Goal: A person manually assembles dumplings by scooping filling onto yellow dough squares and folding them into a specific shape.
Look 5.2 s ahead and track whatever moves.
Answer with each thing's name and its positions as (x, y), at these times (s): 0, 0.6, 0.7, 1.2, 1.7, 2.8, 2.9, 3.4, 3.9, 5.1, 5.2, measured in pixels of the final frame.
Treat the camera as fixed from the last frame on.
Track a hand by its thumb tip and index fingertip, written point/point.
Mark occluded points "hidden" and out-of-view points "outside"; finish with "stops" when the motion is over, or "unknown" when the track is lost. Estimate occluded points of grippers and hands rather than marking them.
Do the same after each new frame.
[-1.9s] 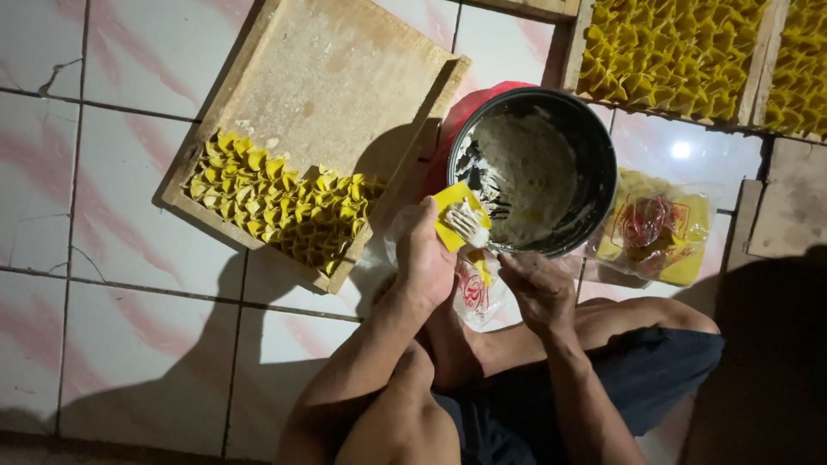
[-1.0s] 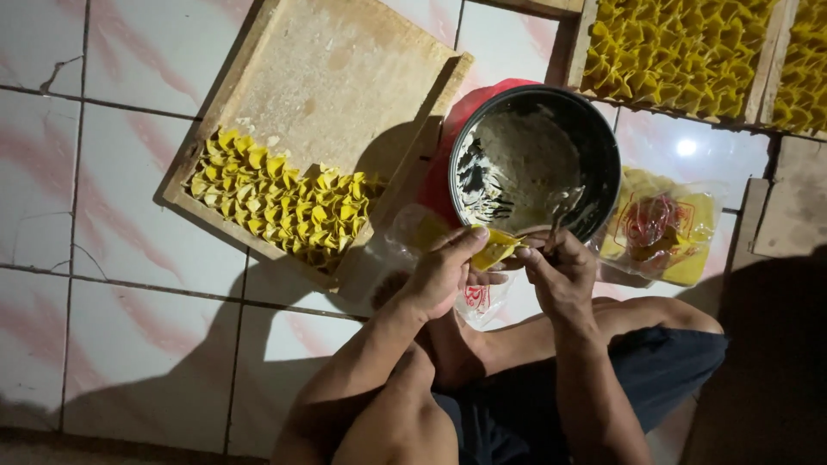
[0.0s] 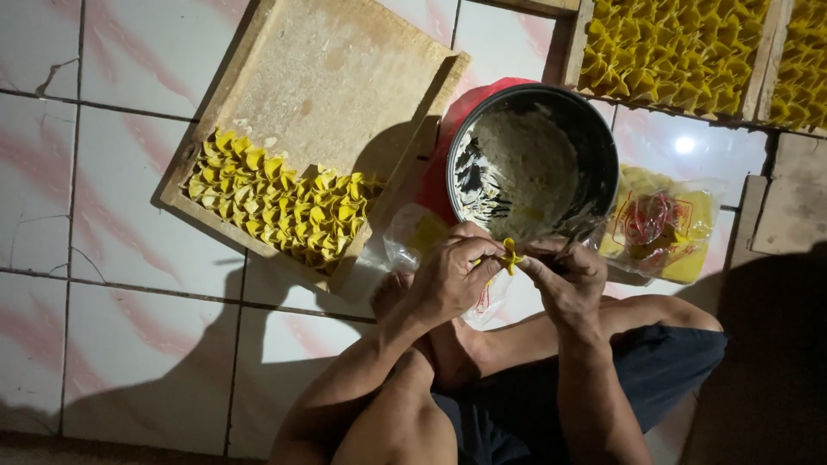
metal fork: (569, 242) (567, 244) (566, 244) (564, 212) (554, 213) (565, 209) stops
yellow dumpling wrapper: (509, 257) (506, 259) (506, 260) (503, 255) (503, 263) (295, 168) (297, 170) (287, 169) (272, 167) stops
left hand: (501, 260)/(501, 254) (498, 257)/(499, 260) (498, 258)/(499, 260) (492, 259)/(498, 253) (491, 264)/(508, 260) (296, 170)/(297, 158) (300, 174)/(301, 162) (305, 175)/(293, 149) (419, 245)/(424, 254) (443, 254)/(438, 229) (444, 255)/(443, 242)
right hand: (515, 257)/(527, 237) (514, 260)/(536, 226) (513, 260)/(537, 224) (520, 254)/(540, 214) (521, 250)/(540, 213) (543, 231)/(550, 218) (543, 232)/(549, 219) (545, 234)/(551, 220) (545, 233)/(549, 219) (555, 231)/(549, 218) (565, 230)/(560, 208)

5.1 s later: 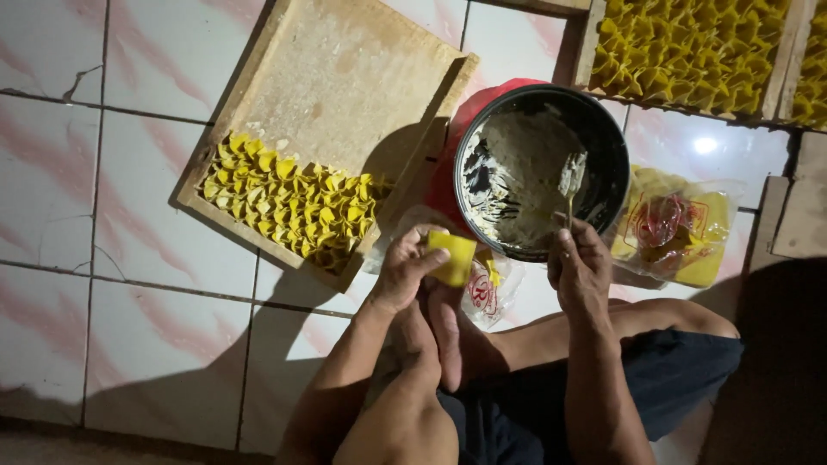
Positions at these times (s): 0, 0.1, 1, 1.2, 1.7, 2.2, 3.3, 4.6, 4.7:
metal fork: (570, 209) (569, 204) (531, 193) (535, 206) (506, 224) (505, 227) (539, 214) (554, 230) (581, 234)
yellow dumpling wrapper: (450, 257) (450, 266) (429, 229) (440, 212) (468, 202) (467, 204) (438, 203) (460, 212) (477, 222)
left hand: (450, 255)/(445, 230) (451, 256)/(450, 243) (404, 212)/(419, 210) (421, 198)/(431, 198) (430, 196)/(443, 194) (440, 204)/(445, 201) (414, 189)/(412, 194) (433, 190)/(445, 195) (451, 203)/(462, 210)
right hand: (563, 232)/(557, 219) (573, 230)/(568, 208) (539, 205)/(534, 193) (567, 239)/(545, 214) (525, 259)/(518, 236) (518, 261)/(520, 240) (545, 226)/(563, 234) (546, 261)/(550, 247) (531, 257)/(541, 241)

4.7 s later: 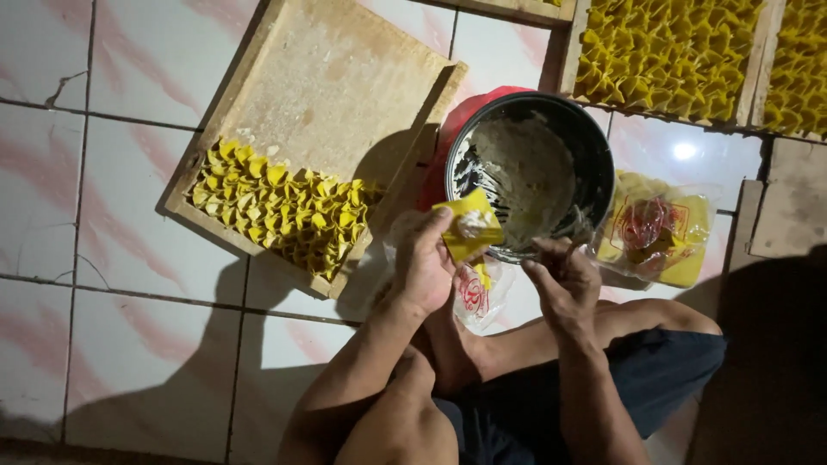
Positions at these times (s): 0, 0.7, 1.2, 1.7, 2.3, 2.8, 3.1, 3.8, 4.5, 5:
metal fork: (571, 236) (577, 246) (571, 245) (559, 242) (539, 230) (562, 210) stops
yellow dumpling wrapper: (470, 225) (509, 250) (503, 262) (495, 269) (495, 278) (395, 213) (289, 162) (296, 167) stops
left hand: (445, 206)/(455, 213) (497, 262)/(496, 249) (491, 265)/(494, 265) (489, 269)/(492, 272) (493, 273)/(522, 267) (389, 218)/(394, 214) (288, 162)/(289, 157) (297, 175)/(283, 155) (427, 262)/(421, 272) (430, 253)/(429, 250)
right hand: (523, 260)/(532, 244) (522, 259)/(532, 247) (507, 267)/(524, 244) (501, 267)/(531, 230) (503, 266)/(524, 230) (532, 235)/(555, 204) (534, 233)/(559, 203) (537, 236)/(555, 207) (541, 238)/(558, 213) (554, 238)/(557, 215)

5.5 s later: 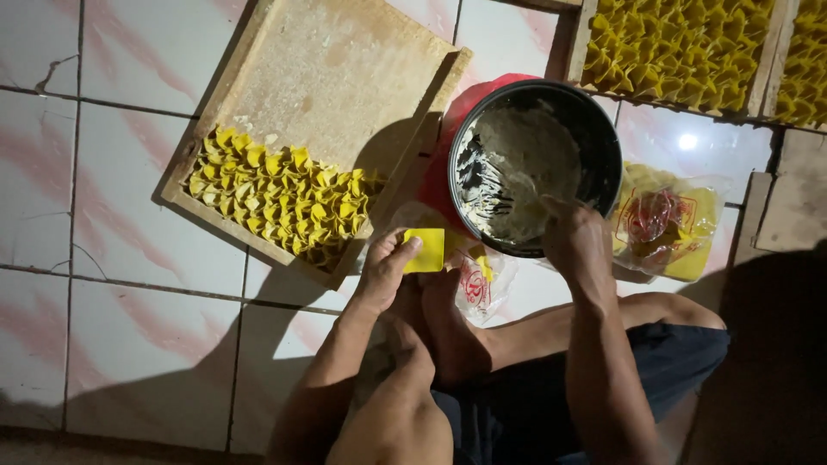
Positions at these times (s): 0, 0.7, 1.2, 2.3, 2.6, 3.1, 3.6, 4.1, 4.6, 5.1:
metal fork: (539, 198) (520, 196) (502, 229) (535, 203) (527, 207) (492, 239) (530, 213) (525, 175) (517, 185) (520, 211)
yellow dumpling wrapper: (424, 249) (422, 223) (464, 207) (427, 201) (431, 202) (461, 210) (429, 198) stops
left hand: (416, 238)/(422, 230) (403, 210)/(415, 214) (434, 195)/(448, 194) (400, 176)/(404, 179) (405, 181)/(405, 186) (438, 187)/(445, 199) (398, 177)/(403, 181) (411, 184)/(409, 189) (404, 184)/(397, 190) (406, 182)/(415, 184)
right hand: (552, 221)/(536, 205) (545, 213)/(540, 209) (513, 260)/(510, 239) (536, 208)/(549, 203) (542, 213)/(545, 212) (508, 261)/(507, 243) (547, 238)/(543, 231) (520, 196)/(529, 181) (517, 203)/(524, 198) (544, 242)/(528, 225)

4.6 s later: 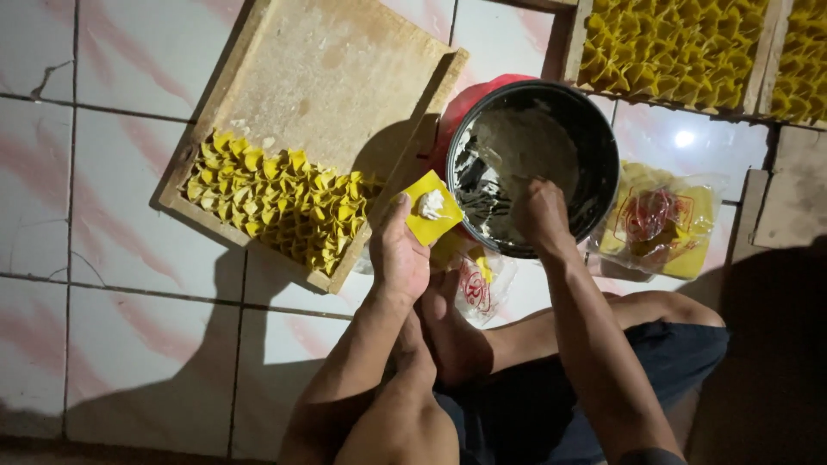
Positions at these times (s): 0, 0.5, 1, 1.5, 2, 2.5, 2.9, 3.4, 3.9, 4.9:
metal fork: (517, 187) (520, 215) (494, 246) (535, 187) (528, 187) (501, 226) (502, 248) (548, 231) (566, 233) (558, 235)
yellow dumpling wrapper: (430, 208) (430, 206) (436, 213) (439, 216) (434, 212) (444, 210) (441, 212) (483, 243) (505, 242) (498, 261)
left hand: (404, 188)/(397, 193) (405, 186)/(415, 188) (405, 195)/(417, 193) (412, 196)/(406, 202) (412, 195)/(406, 200) (418, 190)/(427, 191) (410, 191)/(425, 195) (478, 218)/(484, 222) (499, 248)/(496, 240) (493, 263)/(499, 258)
right hand: (516, 205)/(523, 200) (544, 245)/(527, 228) (505, 269)/(505, 251) (546, 225)/(536, 191) (522, 199)/(519, 181) (548, 262)/(526, 237) (517, 270)/(515, 247) (496, 233)/(513, 244) (516, 247)/(522, 239) (495, 257)/(516, 244)

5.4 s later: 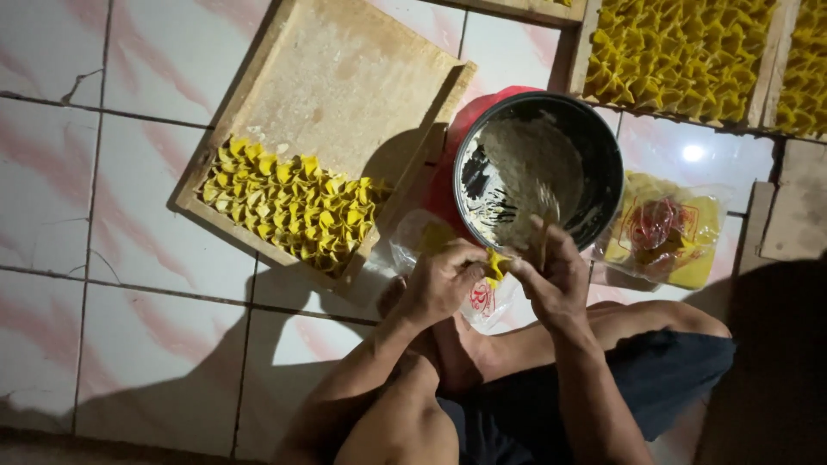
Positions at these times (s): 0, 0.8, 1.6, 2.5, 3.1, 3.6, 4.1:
metal fork: (545, 231) (536, 235) (537, 207) (532, 211) (536, 210) (537, 211) (551, 199)
yellow dumpling wrapper: (495, 265) (505, 264) (341, 187) (289, 160) stops
left hand: (488, 269)/(494, 260) (493, 271)/(507, 268) (334, 193)/(340, 193) (289, 161)/(276, 148) (444, 256)/(444, 257) (433, 263)/(435, 271) (412, 247)/(420, 269)
right hand: (503, 261)/(521, 228) (512, 259)/(517, 258) (526, 227)/(533, 217) (526, 237)/(532, 224) (529, 235)/(533, 222) (525, 237)/(533, 224) (561, 228)/(558, 214)

